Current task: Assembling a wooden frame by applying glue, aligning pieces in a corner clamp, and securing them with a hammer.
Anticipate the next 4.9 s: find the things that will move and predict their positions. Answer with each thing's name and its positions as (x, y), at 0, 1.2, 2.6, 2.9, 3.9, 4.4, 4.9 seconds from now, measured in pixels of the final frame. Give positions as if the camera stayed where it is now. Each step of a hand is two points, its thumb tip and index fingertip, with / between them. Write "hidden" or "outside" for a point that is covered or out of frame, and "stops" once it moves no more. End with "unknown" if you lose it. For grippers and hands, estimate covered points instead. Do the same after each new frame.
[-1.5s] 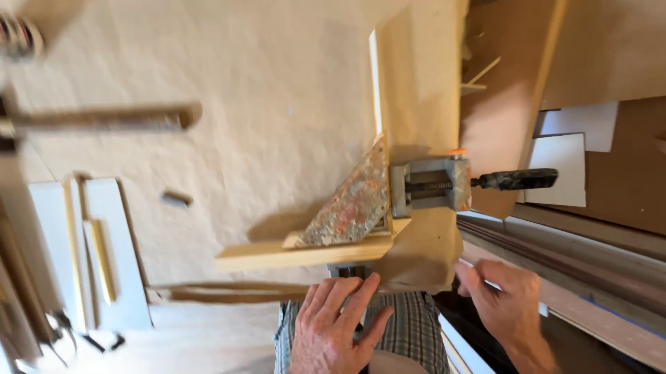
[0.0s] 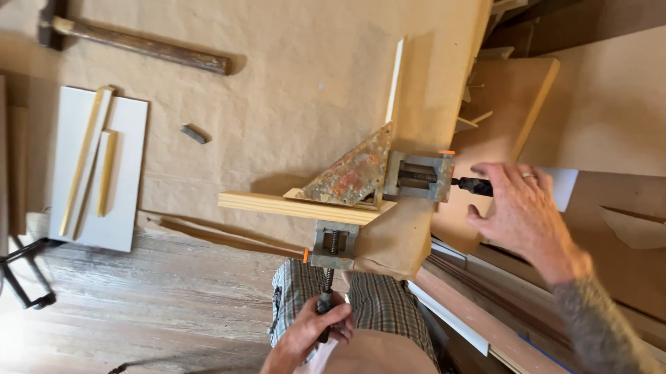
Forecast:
black clamp screw handle: (324, 315) (323, 285) (314, 299) (319, 304) stops
left hand: (351, 308)/(348, 313) (339, 291)/(330, 299) (340, 295)/(324, 308) (346, 299)/(328, 314) (349, 298)/(331, 311) (249, 313)/(259, 290) outside/(68, 297)
right hand: (470, 212)/(478, 169) (466, 197)/(464, 186) (392, 239)/(388, 205) (393, 236)/(380, 204) (405, 218)/(406, 201) (347, 306)/(339, 297) outside

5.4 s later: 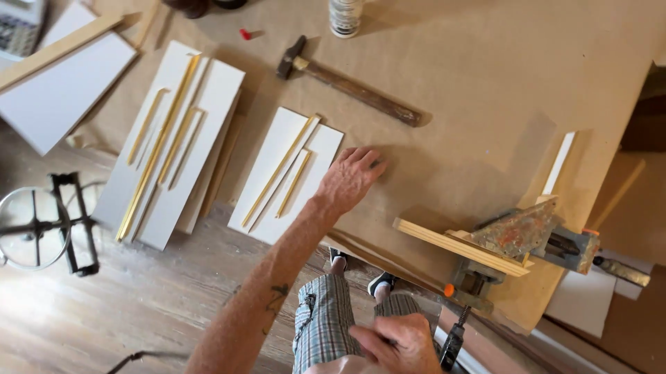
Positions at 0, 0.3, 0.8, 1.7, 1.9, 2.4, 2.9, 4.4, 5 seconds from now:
hammer with wooden handle: (349, 88) (349, 88) (349, 88) (349, 88) (349, 88) (349, 88) (349, 88) (601, 232) (595, 259)
small gray strip of nails: (376, 177) (376, 185) (376, 223) (385, 232) (380, 232) (366, 201) (355, 178) stops
single small nail: hidden hidden hidden hidden (395, 228) (409, 210) (376, 200) (539, 278) (551, 303)
left hand: (366, 174)/(382, 162) (381, 191)/(383, 188) (371, 231)/(381, 221) (383, 235)/(388, 234) (380, 230)/(385, 229) (357, 182)/(361, 175) (377, 207)/(373, 196) (536, 286)/(532, 275) (555, 306)/(550, 301)
right hand: (351, 334)/(353, 322) (401, 239)/(404, 220) (380, 234)/(377, 214) (384, 238)/(389, 227) (393, 236)/(402, 230) (416, 212)/(412, 208) (383, 205)/(380, 204) (549, 285)/(567, 301) (553, 307)/(580, 312)

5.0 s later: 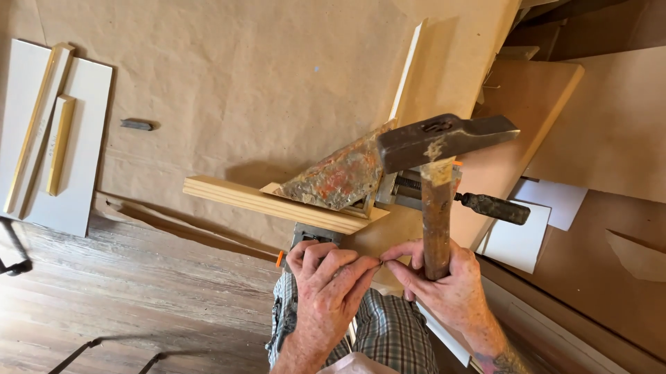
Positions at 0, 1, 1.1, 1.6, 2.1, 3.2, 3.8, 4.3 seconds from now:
hammer with wooden handle: (437, 197) (434, 184) (409, 128) outside (243, 25) stops
single small nail: (381, 262) (282, 170) (272, 160) (261, 135) (251, 113) stops
mitered wooden frame piece: (276, 206) (276, 206) (276, 206) (276, 206) (213, 205) (281, 215) (289, 214) (287, 214)
left hand: (379, 266)/(374, 260) (303, 205)/(301, 203) (267, 163)/(264, 157) (255, 115)/(257, 113) (310, 236)/(340, 234) (312, 237)/(358, 213) (317, 231)/(362, 217) (321, 232)/(359, 216)
right hand: (392, 264)/(421, 268) (422, 252)/(432, 231) (420, 206)/(435, 158) (256, 47)/(255, 12) (403, 300)/(370, 336) (273, 299)/(263, 316) (259, 302)/(275, 331) (260, 300)/(275, 330)

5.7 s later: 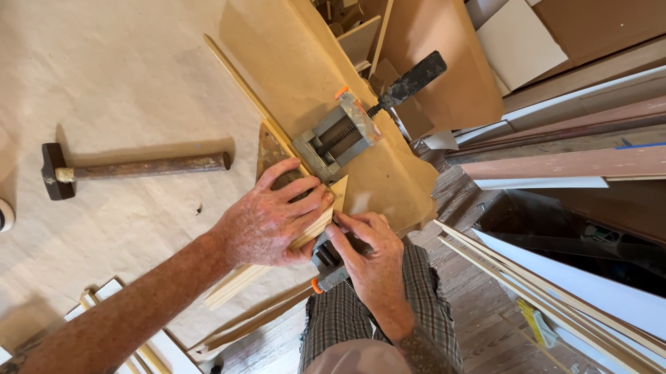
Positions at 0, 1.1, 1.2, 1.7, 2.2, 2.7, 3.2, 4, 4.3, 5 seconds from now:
black clamp screw handle: hidden hidden hidden (383, 323) (376, 318) (370, 311) (369, 311) (379, 317) stops
left hand: (313, 233)/(329, 199) (306, 239)/(329, 203) (308, 241)/(330, 203) (309, 241)/(330, 200) (311, 237)/(329, 200) (308, 236)/(330, 200) (313, 235)/(331, 199) (328, 230)/(326, 201) (331, 232)/(329, 204) (319, 231)/(328, 201)
right hand: (330, 230)/(335, 214) (323, 238)/(331, 223) (360, 264)/(366, 237) (370, 327)/(380, 305) (381, 317)/(370, 305) (340, 306)/(367, 324) (345, 326)/(373, 326) (358, 232)/(351, 218) (349, 195)/(355, 186) (362, 239)/(366, 178)

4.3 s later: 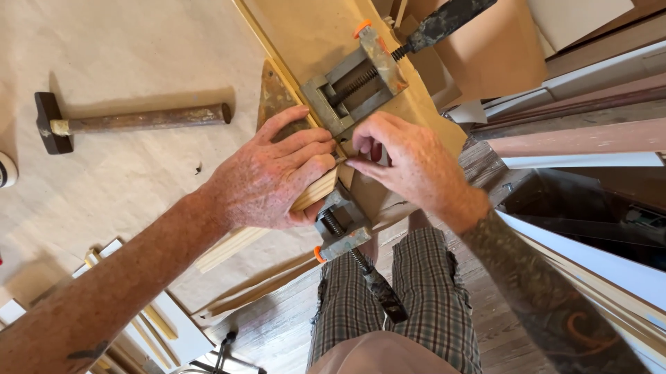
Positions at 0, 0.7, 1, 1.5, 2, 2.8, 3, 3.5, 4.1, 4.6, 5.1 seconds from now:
hammer with wooden handle: (132, 121) (132, 121) (132, 121) (132, 121) (132, 121) (132, 121) (112, 123) (129, 135) (327, 141) (301, 96) (289, 121)
single small nail: (198, 169) (198, 169) (198, 169) (198, 169) (198, 169) (214, 178) (220, 181) (236, 190) (393, 183) (330, 163) hidden
black clamp screw handle: (386, 296) (386, 296) (386, 296) (387, 304) (402, 281) (390, 295) (390, 295) (390, 295) (390, 295) hidden hidden
black clamp screw handle: (450, 19) (450, 19) (450, 19) (453, 29) (455, 22) hidden hidden hidden (445, 6) stops
mitered wooden frame piece: (267, 221) (264, 221) (239, 240) stops
left hand: (331, 198)/(329, 165) (318, 198)/(327, 162) (313, 216)/(296, 199) (409, 280)/(411, 291) (415, 262)/(421, 277) (216, 172)/(213, 174) (212, 169)/(209, 170) (234, 203)/(233, 193) (387, 196)/(382, 198) (331, 168)/(323, 174) (329, 162)/(322, 169)
right hand: (355, 160)/(362, 148) (366, 207)/(373, 135) (412, 164)/(422, 147) (446, 61)/(446, 21) (452, 48)/(480, 19) (154, 132)/(132, 86) (166, 125)/(144, 102) (244, 182)/(214, 138) (402, 169)/(383, 136) (364, 145)/(359, 110) (348, 154)/(337, 123)

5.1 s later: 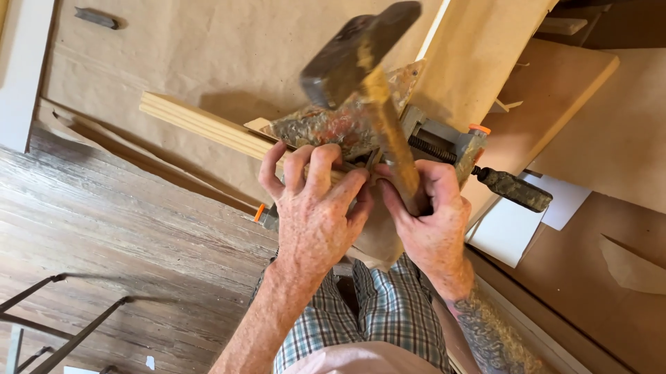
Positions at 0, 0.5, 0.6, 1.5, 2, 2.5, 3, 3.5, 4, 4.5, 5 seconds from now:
hammer with wooden handle: (387, 125) (378, 129) (378, 130) (389, 129) (406, 131) (483, 263) (426, 258) (420, 256) (415, 254) (418, 251) (454, 259)
left hand: (365, 178)/(358, 178) (362, 180)/(357, 178) (357, 182)/(354, 178) (361, 183)/(354, 177) (358, 184)/(355, 178) (356, 184)/(353, 183) (356, 176)/(355, 178) (353, 177)/(350, 181) (351, 186)/(350, 182) (351, 182)/(350, 182) (360, 186)/(350, 159)
right hand: (379, 188)/(405, 168) (377, 181)/(404, 167) (378, 180)/(404, 168) (378, 182)/(404, 168) (389, 186)/(413, 170) (465, 325)/(497, 296) (432, 321)/(445, 283) (425, 317)/(437, 279) (424, 314)/(432, 272) (425, 312)/(437, 271) (449, 331)/(477, 286)

